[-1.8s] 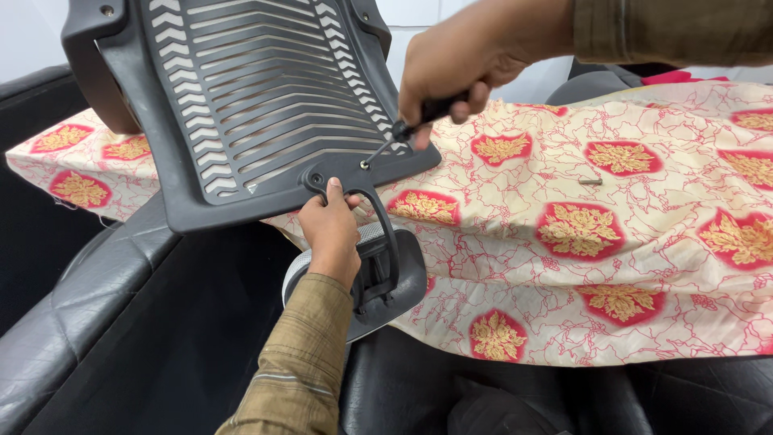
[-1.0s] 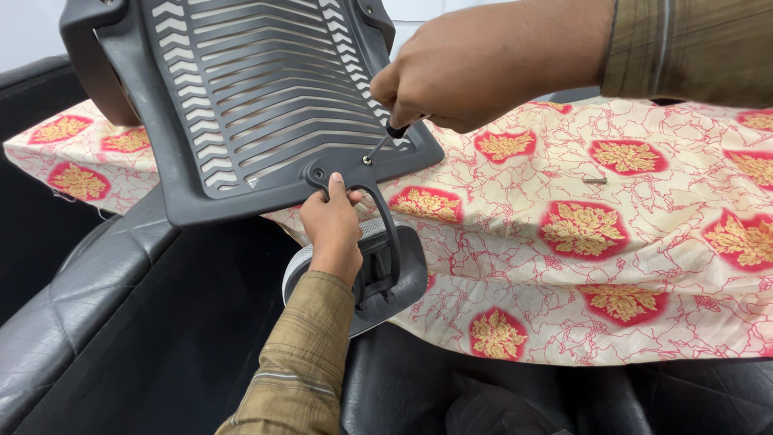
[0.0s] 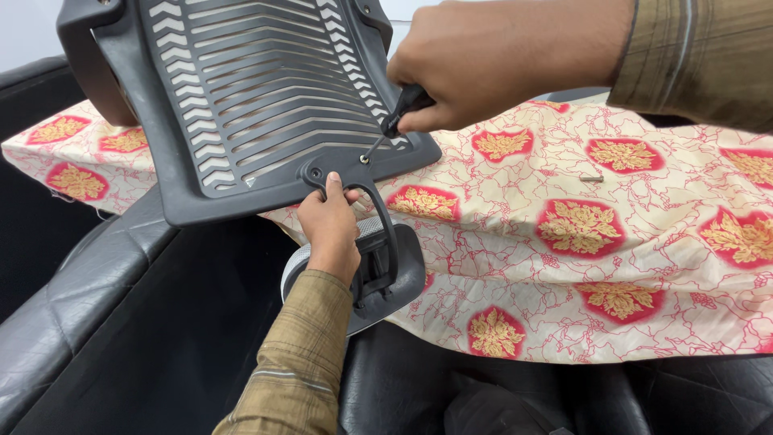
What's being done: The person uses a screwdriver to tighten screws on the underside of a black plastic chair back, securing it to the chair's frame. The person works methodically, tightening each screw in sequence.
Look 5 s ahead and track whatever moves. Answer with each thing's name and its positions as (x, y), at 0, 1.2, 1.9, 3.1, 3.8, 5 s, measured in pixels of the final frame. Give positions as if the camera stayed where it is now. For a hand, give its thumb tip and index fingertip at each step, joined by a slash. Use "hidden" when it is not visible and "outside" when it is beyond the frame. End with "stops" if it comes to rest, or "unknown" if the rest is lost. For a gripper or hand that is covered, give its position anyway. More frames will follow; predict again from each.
black-handled screwdriver: (394, 122) (404, 123) (415, 123) (415, 128) (401, 129) (400, 132)
right hand: (413, 126)/(454, 87) (399, 100)/(470, 85) (425, 107)/(434, 117) (425, 123)/(422, 121) (439, 123)/(426, 109) (435, 133)/(410, 135)

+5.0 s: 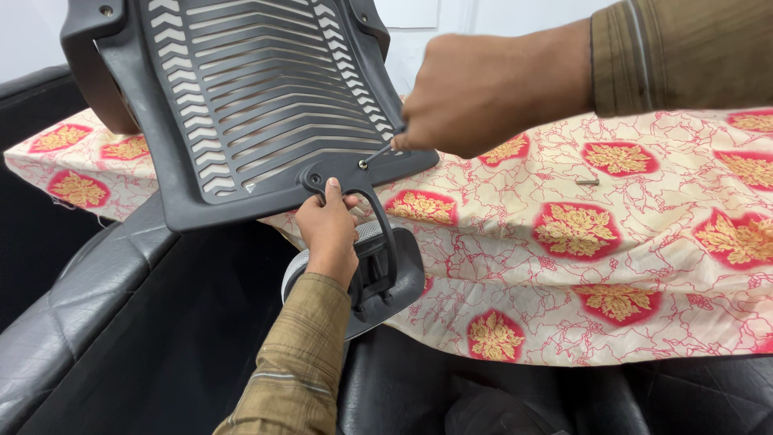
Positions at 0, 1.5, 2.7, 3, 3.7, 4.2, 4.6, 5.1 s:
black-handled screwdriver: (400, 133) (416, 139) (405, 126) (409, 129) (402, 129) (413, 134) (411, 142) (403, 139)
right hand: (434, 133)/(410, 136) (435, 136)/(425, 140) (418, 134)/(419, 101) (411, 103)/(438, 89) (412, 115)/(427, 97) (430, 95)/(476, 122) (430, 147)/(425, 121) (440, 138)/(406, 123)

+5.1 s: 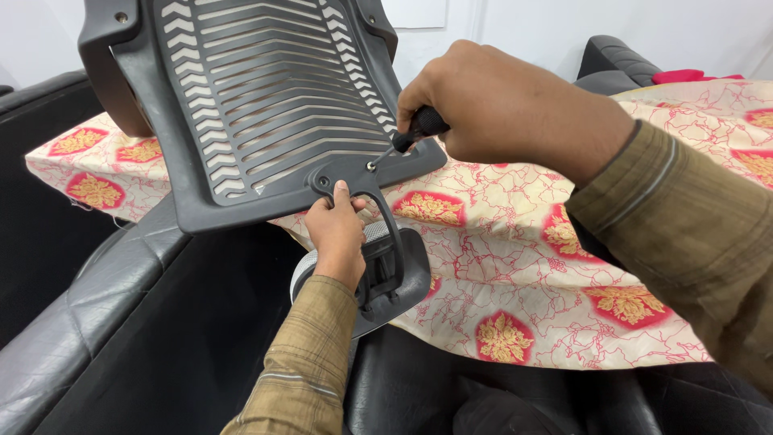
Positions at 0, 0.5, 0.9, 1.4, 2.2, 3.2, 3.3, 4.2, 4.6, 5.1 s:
black-handled screwdriver: (405, 139) (398, 146) (412, 135) (419, 139) (413, 124) (401, 140) (400, 142) (413, 146) (414, 138) (413, 137)
right hand: (442, 138)/(408, 123) (414, 159)/(405, 130) (418, 120)/(461, 112) (433, 132)/(446, 137) (416, 92)/(445, 69) (415, 139)/(413, 120) (415, 144)/(412, 122) (413, 122)/(454, 117) (423, 129)/(441, 96) (429, 144)/(438, 117)

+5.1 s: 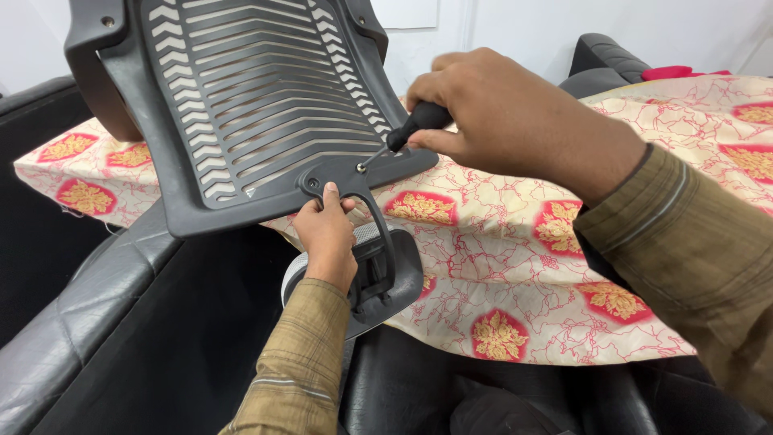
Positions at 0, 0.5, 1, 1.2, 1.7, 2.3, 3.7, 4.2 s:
black-handled screwdriver: (400, 137) (387, 146) (394, 148) (390, 147) (442, 147) (360, 143) (349, 154) (348, 150)
right hand: (415, 143)/(424, 116) (388, 145)/(428, 126) (402, 141)/(441, 134) (409, 152)/(398, 136) (435, 185)/(455, 199) (360, 169)/(378, 168) (361, 166)/(368, 153) (369, 172)/(368, 151)

